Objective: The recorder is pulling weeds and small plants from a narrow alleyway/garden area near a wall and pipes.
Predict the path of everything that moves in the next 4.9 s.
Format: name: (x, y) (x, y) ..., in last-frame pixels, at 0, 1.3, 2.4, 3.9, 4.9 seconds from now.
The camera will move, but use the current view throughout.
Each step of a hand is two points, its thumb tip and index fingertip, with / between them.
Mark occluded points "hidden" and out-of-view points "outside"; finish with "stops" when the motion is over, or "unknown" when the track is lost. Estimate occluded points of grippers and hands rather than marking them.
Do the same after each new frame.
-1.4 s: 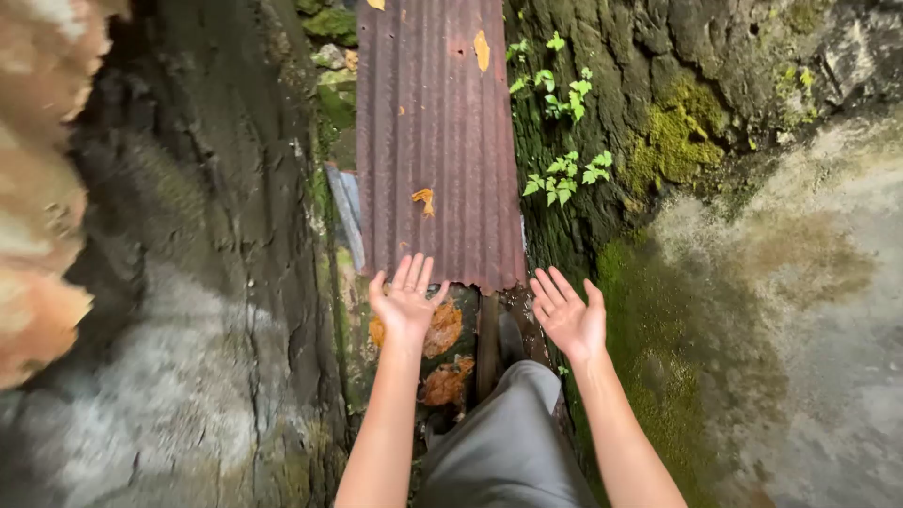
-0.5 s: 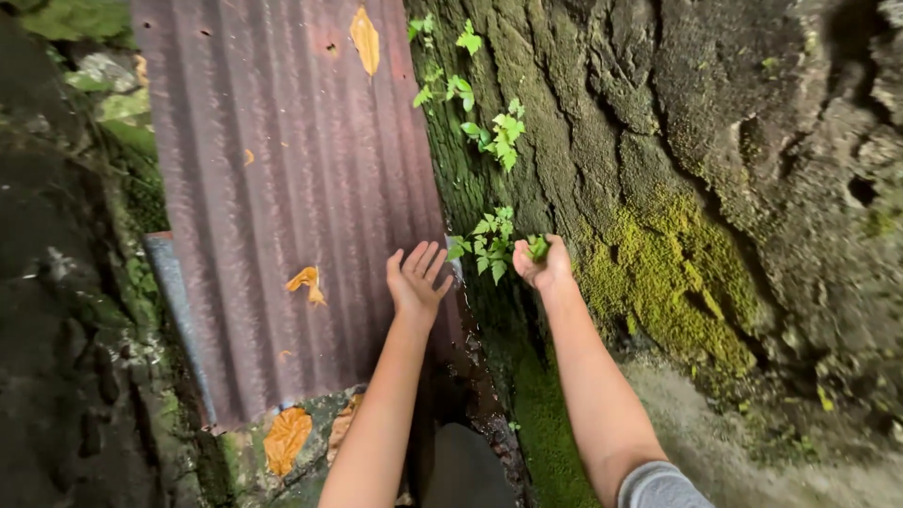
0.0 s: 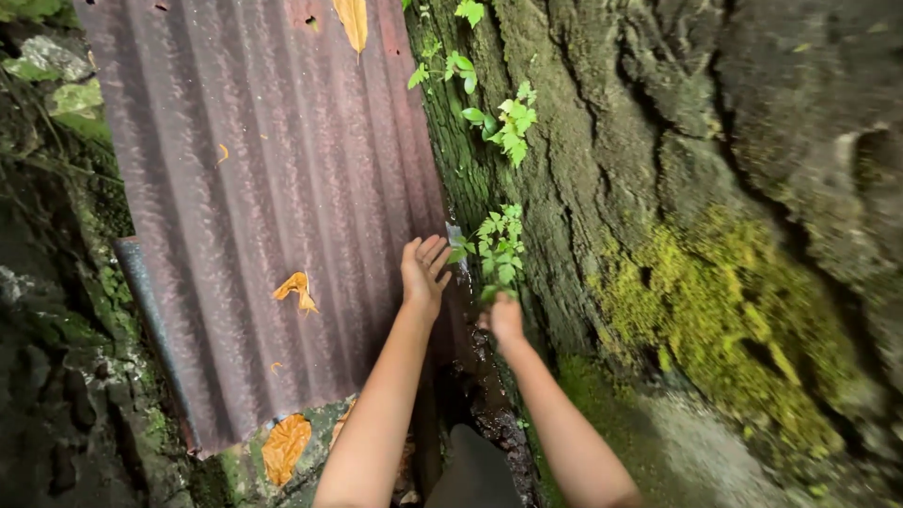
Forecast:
bunch of leafy green weeds: (499, 251) (486, 260) (496, 143) (504, 110) (459, 145)
left hand: (416, 239)/(437, 234) (474, 241)/(469, 240) (418, 208)/(417, 210) (386, 196)/(379, 193) (372, 192)/(371, 191)
right hand: (502, 292)/(487, 291) (502, 242)/(488, 245) (509, 115)/(509, 121) (539, 67)/(510, 79) (471, 108)/(456, 122)

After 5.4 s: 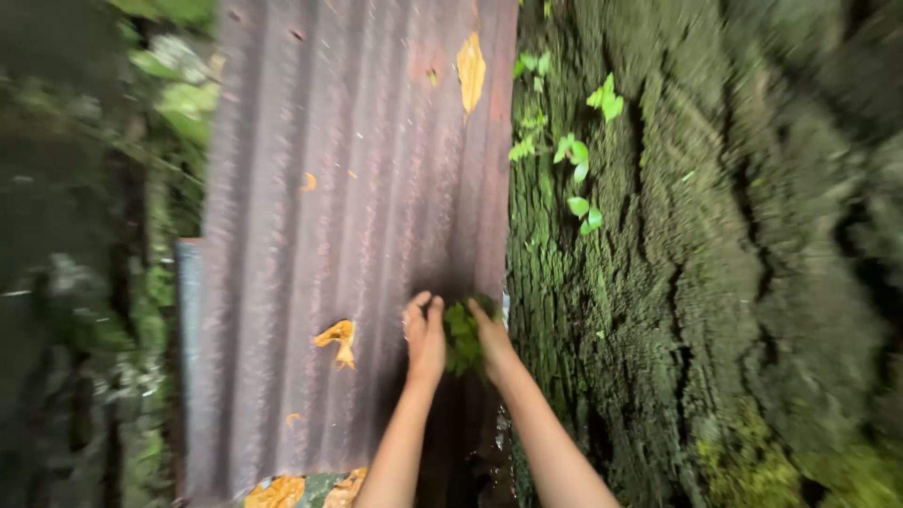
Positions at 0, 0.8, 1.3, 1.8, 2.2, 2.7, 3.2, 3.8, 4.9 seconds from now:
bunch of leafy green weeds: (463, 336) outside outside outside outside outside outside outside outside
left hand: (436, 301)/(428, 295) outside outside outside outside outside outside outside outside
right hand: (471, 303)/(476, 298) outside outside outside outside outside outside outside outside

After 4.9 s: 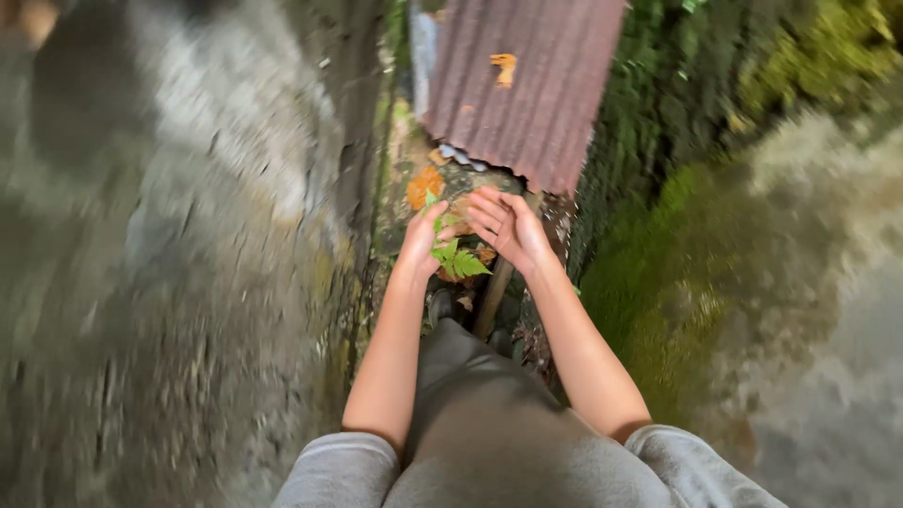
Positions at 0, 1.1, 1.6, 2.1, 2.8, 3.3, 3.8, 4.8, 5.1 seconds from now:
bunch of leafy green weeds: (451, 250) (450, 384) (451, 395) (412, 448) (363, 504) outside outside outside outside
left hand: (443, 202)/(448, 206) (416, 364)/(421, 363) (412, 375)/(417, 375) (370, 442)/(378, 449) outside outside outside outside outside
right hand: (505, 194)/(481, 188) (458, 322)/(433, 316) (431, 322)/(411, 324) (369, 373)/(356, 375) (370, 389)/(358, 389) outside outside outside outside

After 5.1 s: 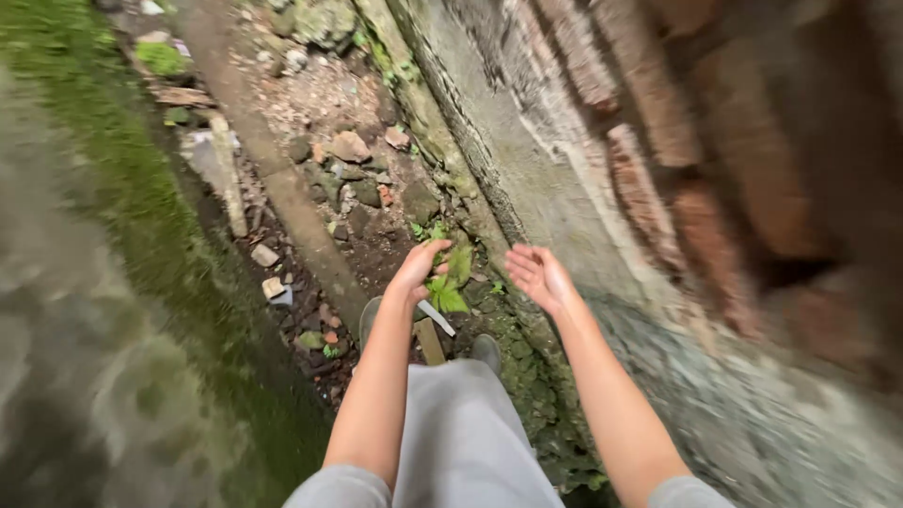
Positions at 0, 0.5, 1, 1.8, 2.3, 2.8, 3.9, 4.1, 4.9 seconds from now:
bunch of leafy green weeds: (444, 285) (441, 277) (442, 284) (409, 273) (391, 263) (387, 268) (299, 209) (273, 202) (258, 30)
small fern-like weed: (427, 231) (427, 231) (427, 231) (427, 231) (423, 231) (421, 268) hidden hidden hidden
left hand: (445, 242)/(447, 244) (447, 251)/(448, 251) (447, 259)/(448, 259) (416, 240)/(415, 253) (395, 232)/(390, 244) (389, 236)/(386, 247) (274, 171)/(283, 187) (240, 157)/(252, 171) outside
right hand: (534, 247)/(514, 245) (495, 283)/(495, 293) (495, 288)/(492, 290) (410, 251)/(412, 255) (420, 244)/(440, 226) (419, 263)/(419, 264) (297, 174)/(295, 173) (337, 153)/(330, 161) (377, 40)/(375, 52)

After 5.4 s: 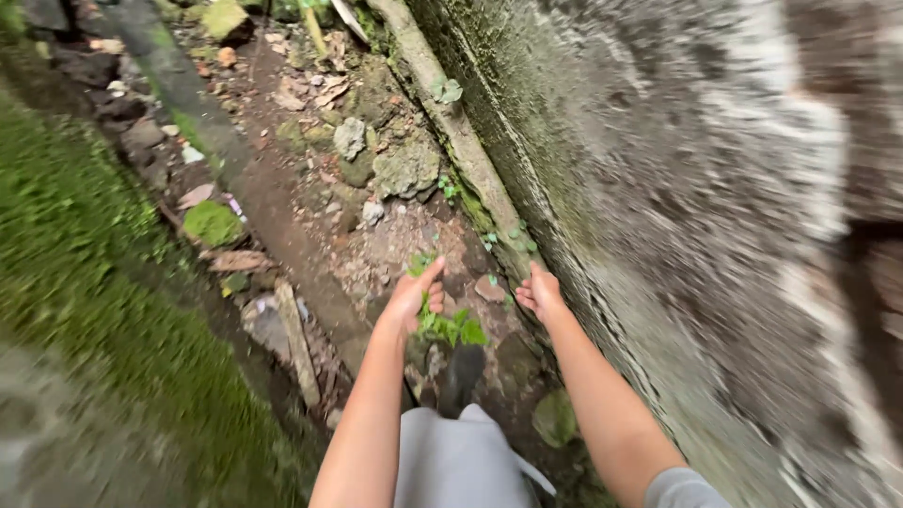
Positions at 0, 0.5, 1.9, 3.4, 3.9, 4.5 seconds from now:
bunch of leafy green weeds: (447, 319) (455, 287) (441, 272) (411, 243) (333, 154) (342, 124)
left hand: (442, 262)/(443, 278) (456, 242)/(458, 255) (442, 237)/(444, 253) (388, 196)/(401, 213) (320, 80)/(327, 107) (341, 70)/(345, 92)
right hand: (534, 262)/(531, 271) (533, 243)/(525, 251) (483, 239)/(472, 248) (430, 228)/(421, 229) (456, 116)/(439, 124) (473, 103)/(461, 98)

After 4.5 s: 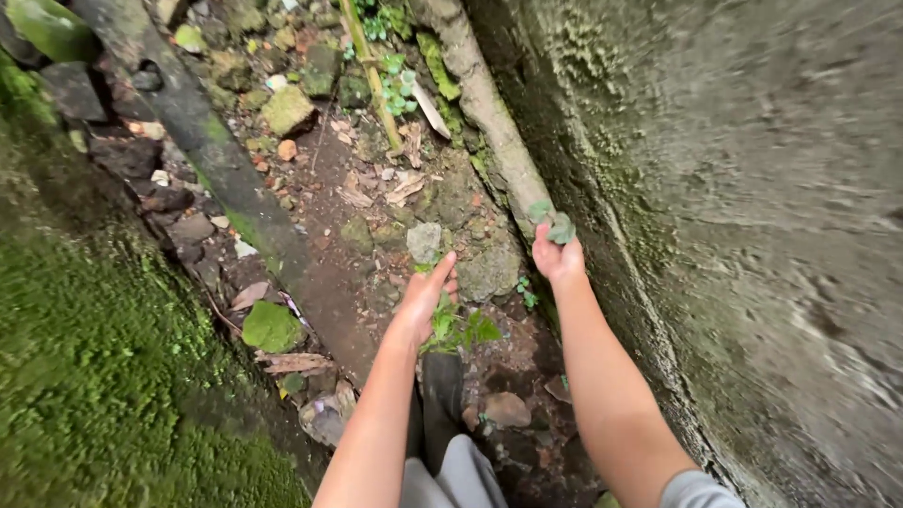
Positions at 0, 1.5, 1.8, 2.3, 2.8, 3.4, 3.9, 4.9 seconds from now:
bunch of leafy green weeds: (454, 323) (459, 312) (449, 317) (459, 323) (462, 323) (451, 328) (302, 232) (255, 91)
left hand: (452, 256)/(454, 276) (478, 262)/(475, 279) (459, 264)/(459, 281) (469, 271)/(470, 287) (474, 273)/(473, 288) (464, 272)/(485, 280) (268, 149)/(287, 171) (241, 30)/(257, 47)
right hand: (566, 222)/(552, 217) (528, 298)/(512, 299) (526, 288)/(523, 305) (513, 299)/(507, 307) (522, 278)/(522, 291) (465, 294)/(462, 292) (297, 187)/(296, 178) (389, 91)/(396, 82)

